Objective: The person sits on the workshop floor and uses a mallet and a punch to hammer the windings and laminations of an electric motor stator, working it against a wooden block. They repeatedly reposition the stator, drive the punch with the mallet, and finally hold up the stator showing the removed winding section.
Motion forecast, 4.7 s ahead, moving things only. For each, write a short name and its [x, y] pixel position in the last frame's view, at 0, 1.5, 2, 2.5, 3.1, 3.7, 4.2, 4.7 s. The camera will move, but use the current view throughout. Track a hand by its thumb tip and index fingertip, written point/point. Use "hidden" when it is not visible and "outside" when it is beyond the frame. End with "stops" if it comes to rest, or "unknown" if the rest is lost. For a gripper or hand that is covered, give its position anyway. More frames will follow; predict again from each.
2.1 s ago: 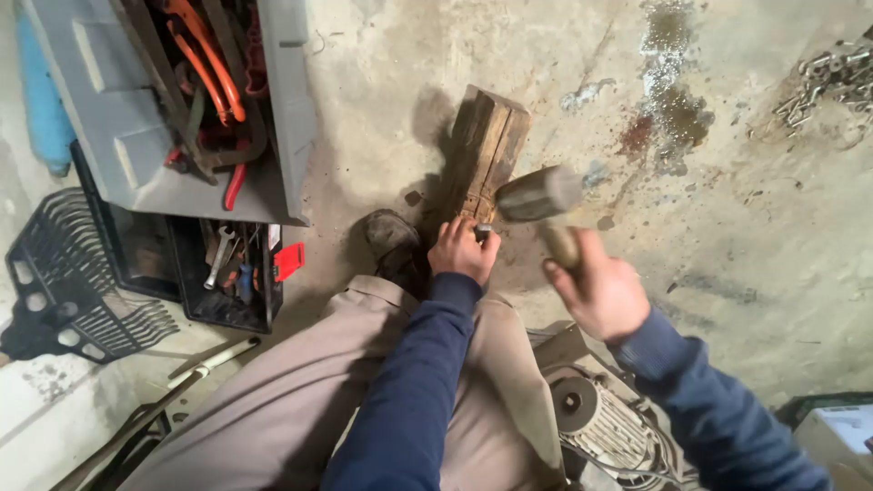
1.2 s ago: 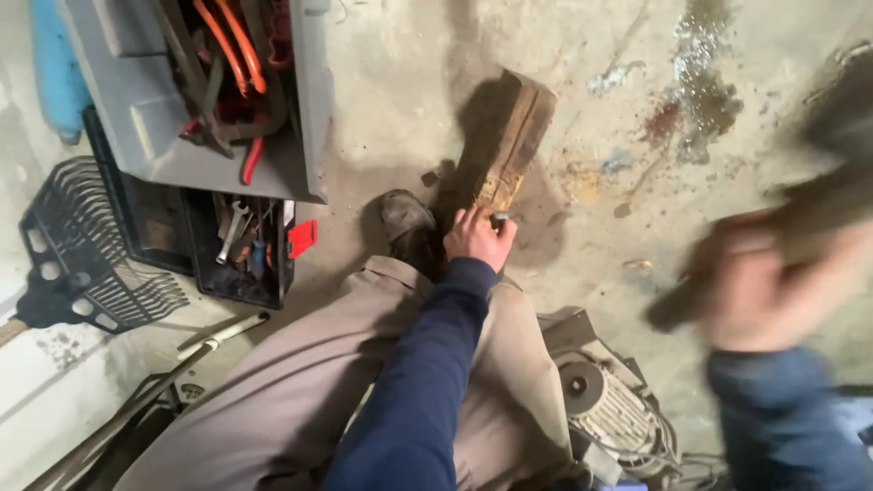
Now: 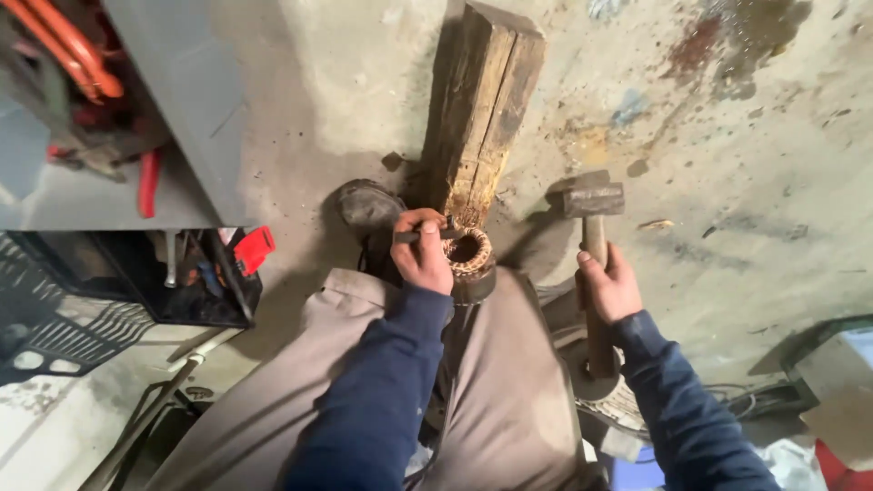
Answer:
small sledgehammer with wooden handle: [595, 235] [570, 232] stops
dark steel punch: [426, 236] [404, 245] [431, 260] [464, 225] [459, 227] [422, 250] [445, 255] [457, 248]
motor stator with copper windings: [468, 265] [459, 267] [462, 259] [469, 255] [474, 259] [452, 258] [452, 271] [454, 276]
left hand: [431, 223]/[436, 221] [424, 243]/[409, 224] [442, 257]/[437, 237] [470, 225]/[464, 216] [472, 229]/[466, 217] [440, 251]/[437, 235] [446, 255]/[457, 234] [460, 247]/[464, 233]
right hand: [582, 252]/[585, 253] [456, 314]/[485, 249] [456, 312]/[486, 245] [449, 302]/[484, 240] [436, 297]/[481, 238] [431, 301]/[479, 241] stops

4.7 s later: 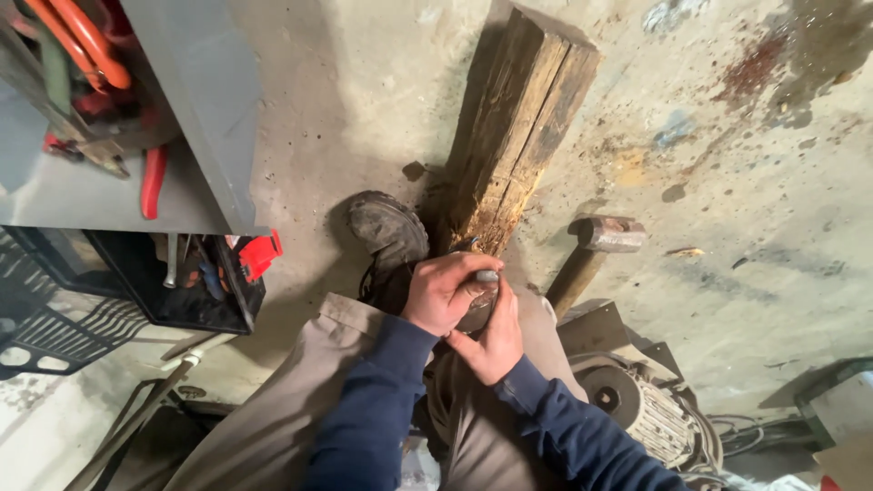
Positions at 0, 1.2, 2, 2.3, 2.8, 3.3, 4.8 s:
small sledgehammer with wooden handle: [589, 256] [597, 251] [545, 294] outside [664, 285] [537, 279] [834, 261]
dark steel punch: [486, 278] [481, 277] [478, 252] [479, 253] [489, 245] [484, 244] [478, 245]
left hand: [489, 277]/[493, 263] [492, 268]/[481, 256] [490, 250]/[475, 239] [488, 251]/[475, 243] [500, 244]/[483, 234] stops
right hand: [449, 332]/[498, 272] [572, 261]/[604, 241] [558, 351]/[573, 308] [681, 455]/[687, 427] [576, 342]/[589, 318] [553, 333]/[573, 309] [757, 374]/[757, 365]

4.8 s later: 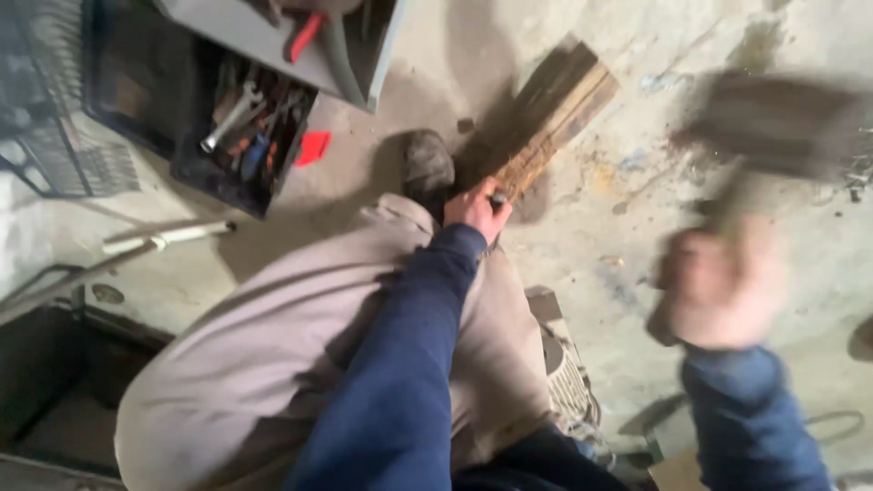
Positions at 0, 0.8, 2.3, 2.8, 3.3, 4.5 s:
small sledgehammer with wooden handle: [753, 184] [582, 231] [587, 239] stops
dark steel punch: [498, 199] [502, 207] [481, 205] [479, 211] [484, 201] [524, 204]
left hand: [511, 202]/[501, 189] [512, 206]/[503, 195] [494, 215]/[474, 207] [495, 233]/[481, 211] [497, 217]/[487, 198] [547, 205]/[547, 197]
right hand: [709, 242]/[703, 251] [570, 263]/[572, 270] [494, 263]/[533, 235] [495, 269]/[515, 230] [491, 258]/[513, 225] [483, 260]/[506, 231]

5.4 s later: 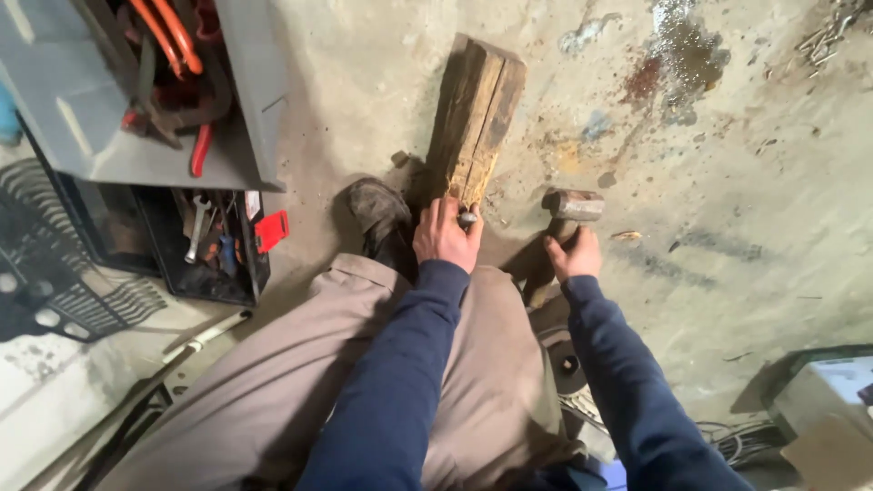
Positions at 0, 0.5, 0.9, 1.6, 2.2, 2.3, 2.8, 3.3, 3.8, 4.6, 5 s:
small sledgehammer with wooden handle: [563, 228] [549, 206] [606, 169] [520, 219] [597, 220] [591, 221] [574, 223] stops
dark steel punch: [467, 218] [464, 210] [466, 214] [464, 220] [405, 213] [416, 209] [436, 250] [409, 245] [409, 236] [403, 193] [431, 194]
motor stator with copper windings: hidden hidden hidden hidden [460, 269] [460, 269] [481, 257] [458, 257] [463, 250] [456, 240] [456, 239]
left hand: [477, 207]/[458, 208] [473, 213]/[450, 207] [472, 210]/[453, 209] [474, 219]/[453, 214] [433, 202]/[426, 208] [437, 207]/[429, 204] [459, 250]/[441, 241] [437, 252]/[432, 240] [439, 247]/[435, 231] [411, 194]/[409, 185] [436, 198]/[439, 186]
right hand: [549, 239]/[575, 233] [552, 258]/[564, 225] [575, 232]/[590, 218] [527, 250]/[546, 229] [582, 238]/[581, 241] [576, 247]/[591, 237] [487, 281]/[503, 253] [440, 287]/[458, 242] [445, 277]/[476, 230] [438, 274]/[474, 223] [436, 272]/[475, 221]

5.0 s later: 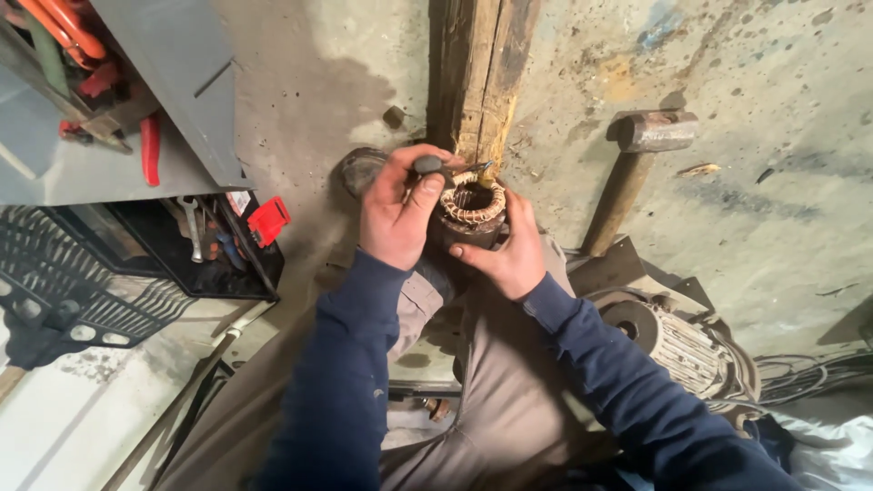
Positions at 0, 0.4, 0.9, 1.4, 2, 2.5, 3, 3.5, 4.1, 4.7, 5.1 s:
dark steel punch: [431, 168] [395, 163] [423, 171] [429, 207] [469, 213] [438, 191] [432, 188] [468, 206] [486, 221] [477, 191] [448, 179]
left hand: [438, 173]/[441, 155] [396, 160]/[401, 143] [431, 174]/[440, 156] [439, 210]/[439, 192] [476, 215]/[478, 195] [443, 195]/[445, 176] [433, 193]/[437, 173] [477, 209]/[478, 190] [471, 215]/[487, 190] [497, 201]/[484, 174] [464, 179]/[461, 158]

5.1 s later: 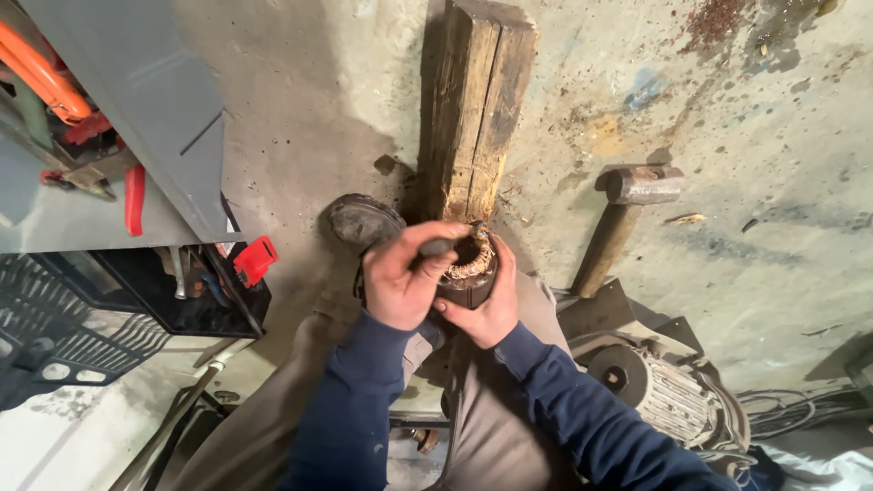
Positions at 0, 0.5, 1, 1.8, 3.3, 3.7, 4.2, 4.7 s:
dark steel punch: [438, 248] [474, 270] [445, 232] [440, 235] [463, 267] [454, 280] [460, 282] [467, 278]
motor stator with copper windings: [467, 269] [468, 261] [466, 267] [463, 268] [478, 276] [477, 276] [480, 282] [470, 294]
left hand: [454, 249]/[450, 227] [484, 272]/[481, 248] [445, 243]/[452, 212] [451, 239]/[447, 220] [482, 261]/[471, 252] [485, 271]/[471, 261] [481, 270]/[474, 263] [472, 273]/[472, 264]
right hand: [439, 305]/[495, 237] [443, 301]/[496, 240] [441, 305]/[497, 236] [439, 308]/[492, 235] [450, 292]/[493, 241] [443, 303]/[492, 239] [463, 326]/[494, 240] [596, 225]/[630, 214]

